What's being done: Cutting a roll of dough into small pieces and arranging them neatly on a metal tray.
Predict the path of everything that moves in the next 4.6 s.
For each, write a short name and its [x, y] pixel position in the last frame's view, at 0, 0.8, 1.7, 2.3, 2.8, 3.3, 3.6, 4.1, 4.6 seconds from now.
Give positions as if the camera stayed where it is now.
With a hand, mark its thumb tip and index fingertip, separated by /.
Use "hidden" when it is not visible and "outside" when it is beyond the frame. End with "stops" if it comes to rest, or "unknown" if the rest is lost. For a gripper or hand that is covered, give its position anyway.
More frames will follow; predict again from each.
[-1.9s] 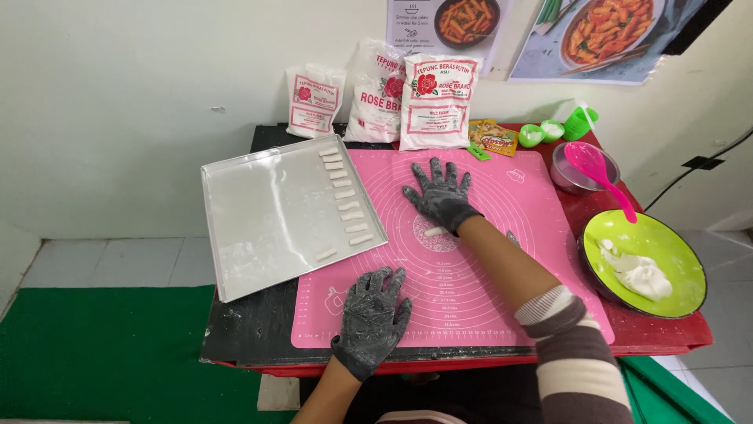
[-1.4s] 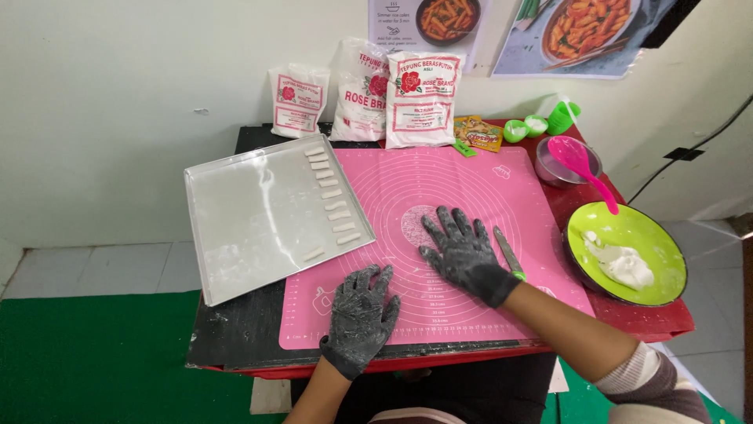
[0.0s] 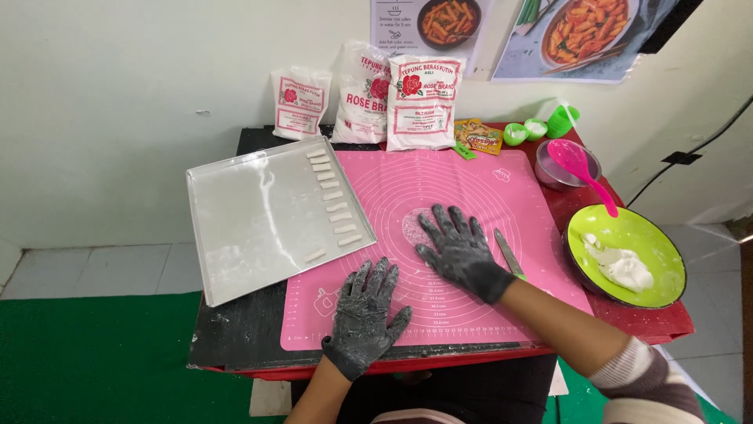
white dough roll: hidden [428, 232] [427, 230] [427, 229] [438, 234] [451, 239] [440, 227] [462, 242] [459, 242]
right hand: [415, 246]/[420, 214] [390, 196]/[401, 170] [422, 257]/[425, 219] [391, 190]/[404, 164] [416, 240]/[421, 207] [404, 221]/[415, 189] [389, 193]/[403, 165] [410, 245]/[411, 209] [405, 234]/[410, 201]

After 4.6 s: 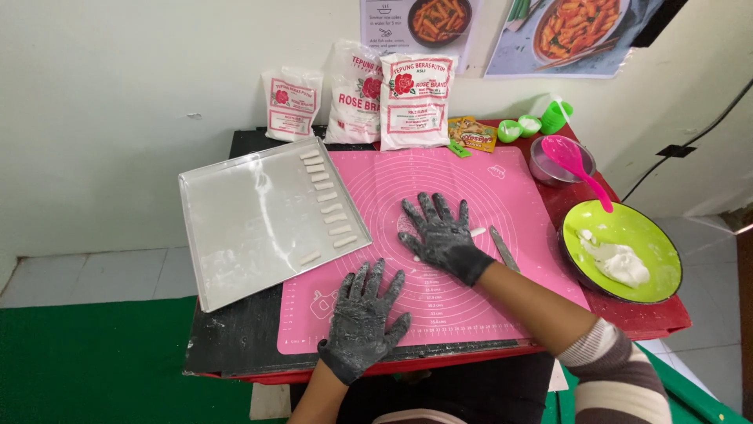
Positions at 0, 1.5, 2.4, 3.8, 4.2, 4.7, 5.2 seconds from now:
white dough roll: [453, 241] [438, 235] stops
left hand: [408, 313]/[402, 273] [400, 314]/[374, 265] [399, 320]/[382, 261] [398, 317]/[368, 262] stops
right hand: [399, 235]/[403, 201] [453, 299]/[455, 267] [399, 297]/[404, 269] [416, 273]/[390, 265] [432, 288]/[399, 280] [411, 279]/[387, 277] [413, 286]/[393, 287]

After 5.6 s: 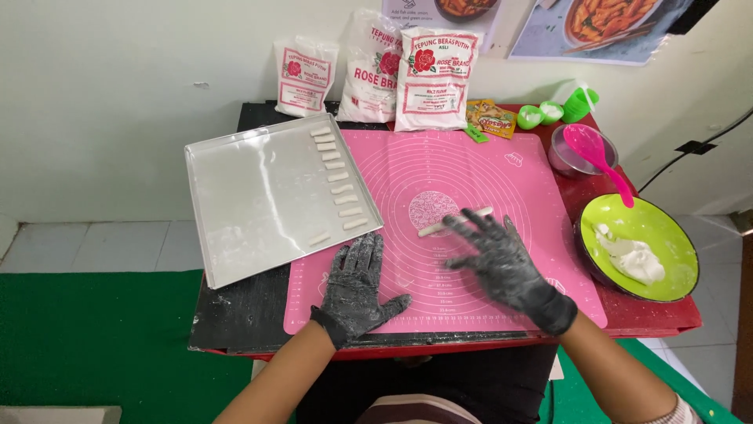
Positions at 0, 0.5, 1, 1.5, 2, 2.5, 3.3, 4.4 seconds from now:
right hand: [475, 273]/[448, 270] [453, 257]/[428, 250] [455, 280]/[429, 270] [485, 264]/[460, 247] [473, 281]/[453, 261] [478, 258]/[466, 245] [634, 232]/[636, 234] [638, 243]/[631, 234]

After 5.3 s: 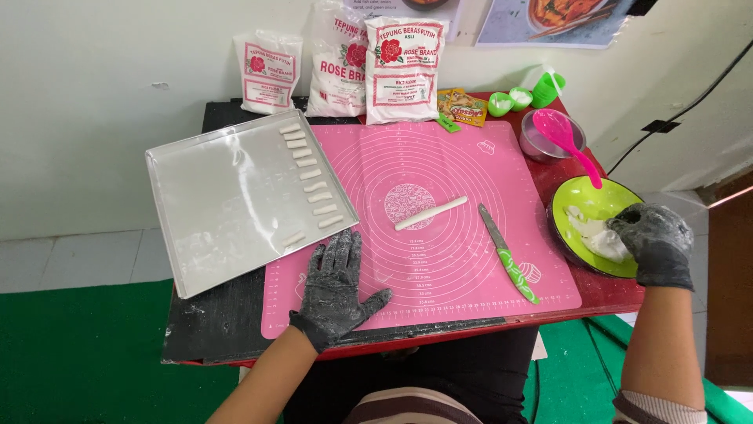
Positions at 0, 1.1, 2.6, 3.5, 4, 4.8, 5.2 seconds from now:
green-handled knife: [506, 254] [506, 254] [510, 237] [490, 202] [439, 133] stops
left hand: [387, 292]/[355, 238] [386, 292]/[356, 237] [406, 300]/[433, 278] [411, 316]/[435, 291] [411, 315]/[441, 297] [406, 318]/[437, 285] [408, 316]/[435, 286]
right hand: [608, 221]/[620, 222] [570, 192]/[574, 171] [513, 257]/[524, 266] [497, 228]/[508, 223] [392, 225]/[379, 187] [374, 196]/[363, 165] [400, 248]/[387, 207]

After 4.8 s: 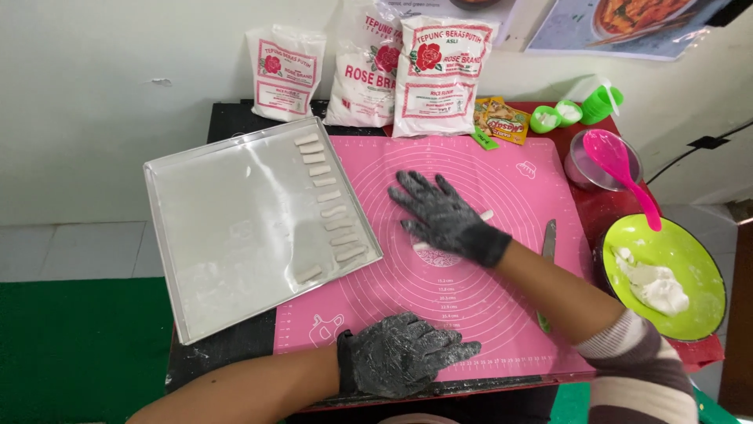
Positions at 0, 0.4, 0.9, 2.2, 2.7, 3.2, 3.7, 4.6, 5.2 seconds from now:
white dough roll: [453, 233] [471, 260] [445, 228] [468, 257] [474, 255] [449, 229] [471, 234] [523, 262] [523, 262]
green-handled knife: [548, 253] [548, 253] [548, 253] [548, 253] [548, 253] [548, 253] [548, 253] [572, 274] [574, 276]
left hand: [435, 376]/[473, 346] [439, 376]/[471, 348] [437, 377]/[473, 347] [437, 368]/[470, 345] [436, 356]/[461, 337] [442, 377]/[471, 373] [441, 375]/[471, 371] [430, 318]/[420, 265] [429, 316]/[422, 259]
right hand: [401, 226]/[389, 188] [431, 295]/[419, 247] [391, 188]/[384, 157] [541, 254]/[556, 221] [448, 277]/[439, 235] [391, 198]/[384, 167] [386, 241]/[374, 204] [523, 285]/[558, 235] [549, 281]/[566, 257]

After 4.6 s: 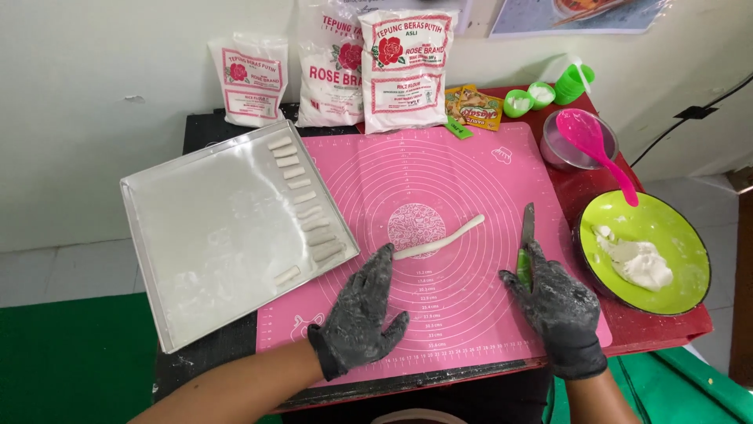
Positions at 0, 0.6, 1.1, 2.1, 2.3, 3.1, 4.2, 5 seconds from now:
green-handled knife: [525, 258] [536, 260] [474, 282] [489, 275] [521, 263] [537, 263] [446, 293] [445, 294]
right hand: [501, 272]/[531, 220] [530, 266]/[545, 241] [473, 298]/[472, 266] [488, 291]/[491, 257] [518, 276]/[526, 241] [529, 279]/[547, 245] [447, 312]/[450, 277] [445, 315]/[447, 277]

